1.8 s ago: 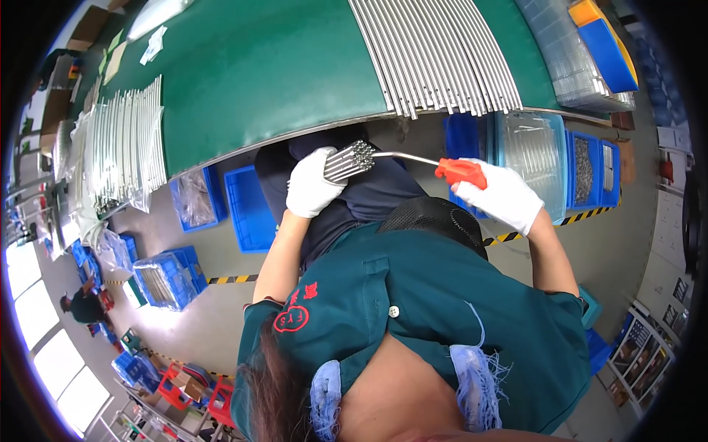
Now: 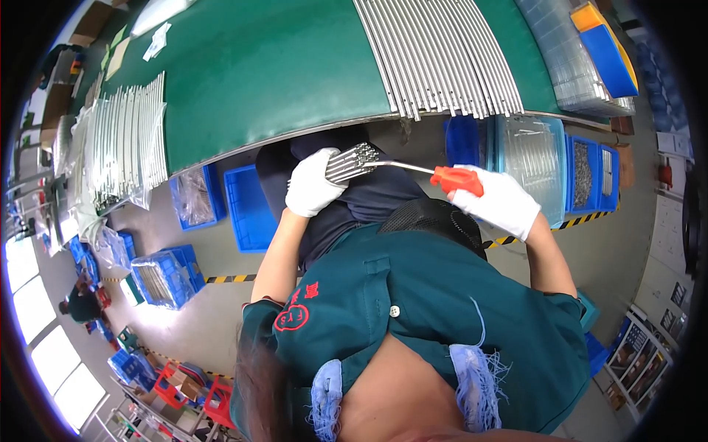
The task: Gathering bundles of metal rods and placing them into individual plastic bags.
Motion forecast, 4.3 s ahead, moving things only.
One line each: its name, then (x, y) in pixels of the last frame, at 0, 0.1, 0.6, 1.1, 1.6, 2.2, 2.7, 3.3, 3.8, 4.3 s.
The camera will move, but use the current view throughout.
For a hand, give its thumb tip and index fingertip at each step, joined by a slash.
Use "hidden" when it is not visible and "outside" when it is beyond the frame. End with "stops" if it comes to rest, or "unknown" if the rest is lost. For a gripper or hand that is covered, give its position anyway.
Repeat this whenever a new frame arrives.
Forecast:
bundle of metal rods: (350, 162) (349, 162) (346, 160) (341, 154) (345, 152) (351, 160) (303, 198) (294, 211) (309, 212) (303, 208)
red air blow gun: (456, 180) (458, 178) (458, 167) (509, 191) (514, 211) (506, 236) hidden hidden hidden hidden
left hand: (345, 172)/(340, 154) (345, 171)/(340, 153) (342, 170)/(340, 154) (332, 164)/(348, 151) (343, 165)/(342, 148) (350, 165)/(347, 151) (319, 207)/(303, 183) (316, 215)/(290, 192) (331, 221)/(301, 195) (325, 205)/(286, 189)
right hand: (451, 193)/(453, 172) (453, 199)/(455, 175) (449, 189)/(449, 168) (502, 195)/(499, 184) (506, 210)/(511, 202) (486, 207)/(494, 208) (304, 226)/(291, 182) (298, 229)/(277, 193) (308, 227)/(282, 192) (305, 225)/(287, 188)

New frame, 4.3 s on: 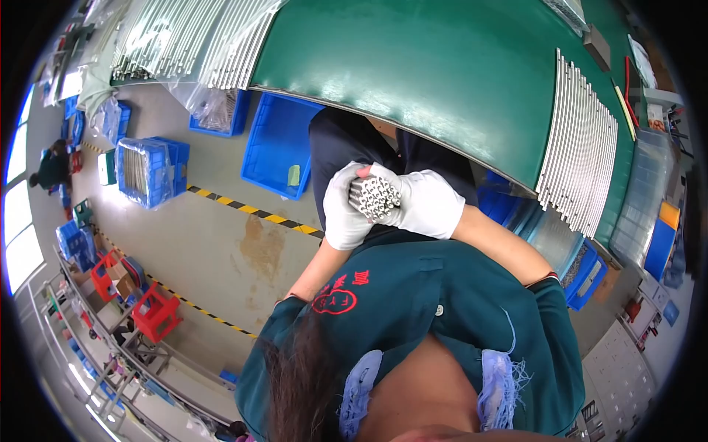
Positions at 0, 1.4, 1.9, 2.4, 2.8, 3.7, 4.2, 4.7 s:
bundle of metal rods: (373, 196) (374, 212) (374, 226) (368, 231) (375, 208) (380, 202) (403, 197) (399, 207)
left hand: (392, 201)/(363, 164) (380, 229)/(384, 196) (380, 228)/(379, 201) (377, 216)/(371, 197) (384, 201)/(369, 178) (386, 198)/(373, 173) (394, 204)/(393, 186) (400, 201)/(412, 183)
right hand: (372, 217)/(369, 167) (391, 230)/(364, 173) (391, 236)/(363, 195) (385, 234)/(358, 203) (395, 210)/(370, 180) (399, 205)/(380, 173) (416, 170)/(389, 200) (407, 229)/(404, 227)

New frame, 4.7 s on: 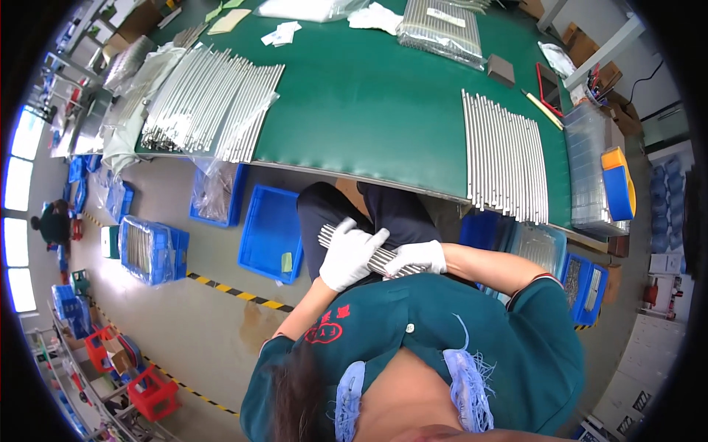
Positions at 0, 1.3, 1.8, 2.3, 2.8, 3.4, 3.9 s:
bundle of metal rods: (374, 256) (385, 86) (344, 85) (370, 218) (387, 219) (388, 223) (389, 225)
red air blow gun: hidden hidden (501, 319) (495, 317) (561, 298) (480, 253) (473, 239)
left hand: (374, 252)/(380, 234) (416, 105)/(404, 71) (369, 74)/(360, 48) (387, 216)/(388, 203) (390, 229)/(395, 210) (385, 231)/(392, 217) (387, 233)/(399, 226)
right hand: (385, 273)/(382, 274) (378, 102)/(402, 39) (498, 335)/(497, 343) (491, 314)/(493, 315) (553, 297)/(552, 287) (477, 265)/(475, 259) (469, 251)/(468, 238)

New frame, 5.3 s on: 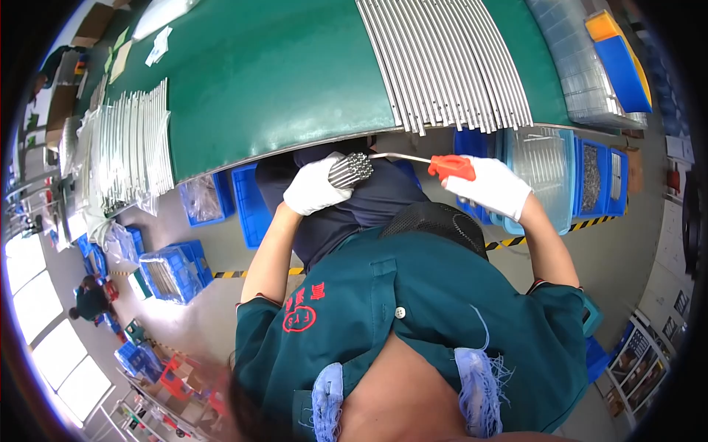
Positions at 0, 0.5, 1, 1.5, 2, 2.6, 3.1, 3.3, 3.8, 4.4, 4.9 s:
red air blow gun: (451, 167) (451, 179) (459, 175) (458, 184) (457, 171) (450, 167) (456, 181) (467, 190) (534, 206) (515, 226) (501, 238)
left hand: (346, 180)/(358, 169) (347, 180)/(358, 166) (346, 180)/(356, 166) (358, 174)/(350, 161) (350, 174)/(353, 165) (357, 176)/(359, 162) (356, 176)/(366, 161) (355, 179)/(365, 162) (347, 175)/(361, 159) (349, 175)/(359, 158) (362, 173)/(359, 155)
right hand: (443, 189)/(442, 179) (446, 191)/(445, 184) (450, 195)/(448, 181) (452, 198)/(450, 184) (450, 191)/(450, 177) (443, 186)/(443, 175) (450, 194)/(449, 183) (459, 205)/(454, 191) (523, 204)/(520, 207) (508, 226)/(518, 222) (470, 200)/(470, 195)

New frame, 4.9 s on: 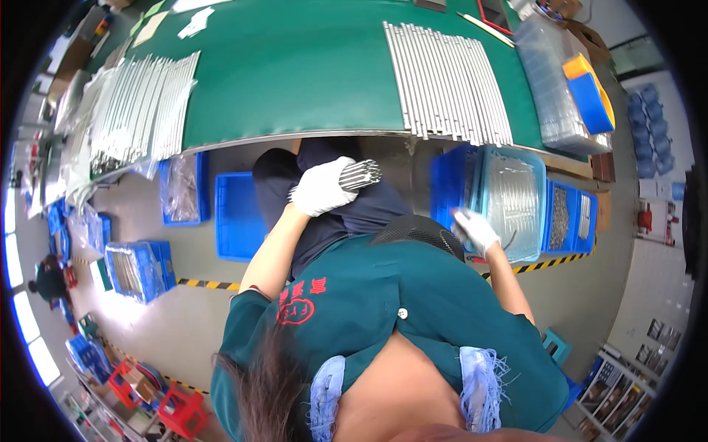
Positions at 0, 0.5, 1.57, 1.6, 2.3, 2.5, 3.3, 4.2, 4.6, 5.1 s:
bundle of metal rods: (352, 177) (304, 200) (318, 217) (318, 217) (303, 210) (305, 208) (313, 207) (316, 190) (318, 198) (320, 190)
left hand: (356, 184)/(355, 166) (313, 224)/(313, 184) (335, 234)/(317, 201) (335, 233)/(316, 199) (311, 236)/(318, 206) (315, 231)/(320, 199) (319, 234)/(328, 200) (324, 218)/(331, 186) (325, 222)/(327, 189) (332, 205)/(338, 169)
right hand: (448, 223)/(448, 220) (307, 223)/(297, 179) (328, 238)/(304, 201) (328, 239)/(304, 201) (305, 226)/(289, 190) (311, 231)/(296, 192) (317, 228)/(304, 193) (318, 204)/(316, 176) (326, 213)/(313, 179) (464, 260)/(465, 272)

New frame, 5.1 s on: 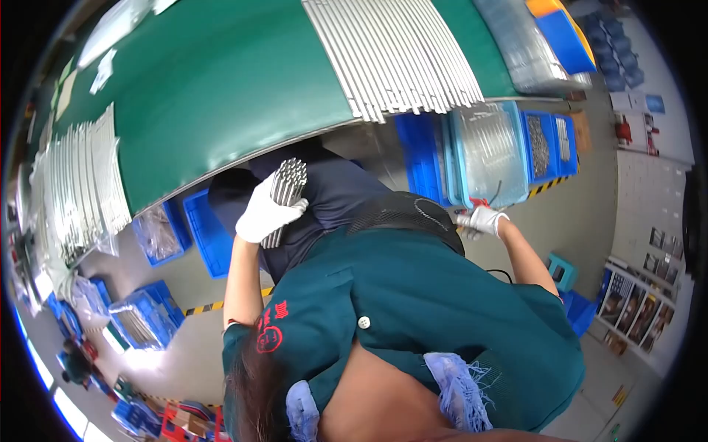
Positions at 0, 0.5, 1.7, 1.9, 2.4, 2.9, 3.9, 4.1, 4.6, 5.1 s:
bundle of metal rods: (284, 194) (306, 192) (306, 194) (307, 193) (307, 194) (309, 194) (309, 192) (307, 192) (304, 187) (303, 188)
red air blow gun: (479, 204) (479, 210) (429, 188) (429, 191) (429, 177) (426, 181) (428, 176) (448, 184) (488, 201) (475, 211)
left hand: (301, 205)/(296, 166) (323, 210)/(327, 172) (323, 213)/(329, 174) (320, 215)/(328, 175) (322, 212)/(327, 175) (323, 214)/(329, 175) (324, 211)/(330, 173) (322, 210)/(325, 168) (315, 206)/(319, 166) (315, 207)/(318, 166)
right hand: (453, 218)/(458, 227) (470, 214)/(473, 211) (427, 204)/(427, 182) (427, 204)/(427, 182) (426, 194)/(426, 176) (424, 193)/(419, 182) (426, 187)/(419, 175) (446, 192)/(440, 180) (478, 199)/(489, 190) (466, 220)/(472, 224)

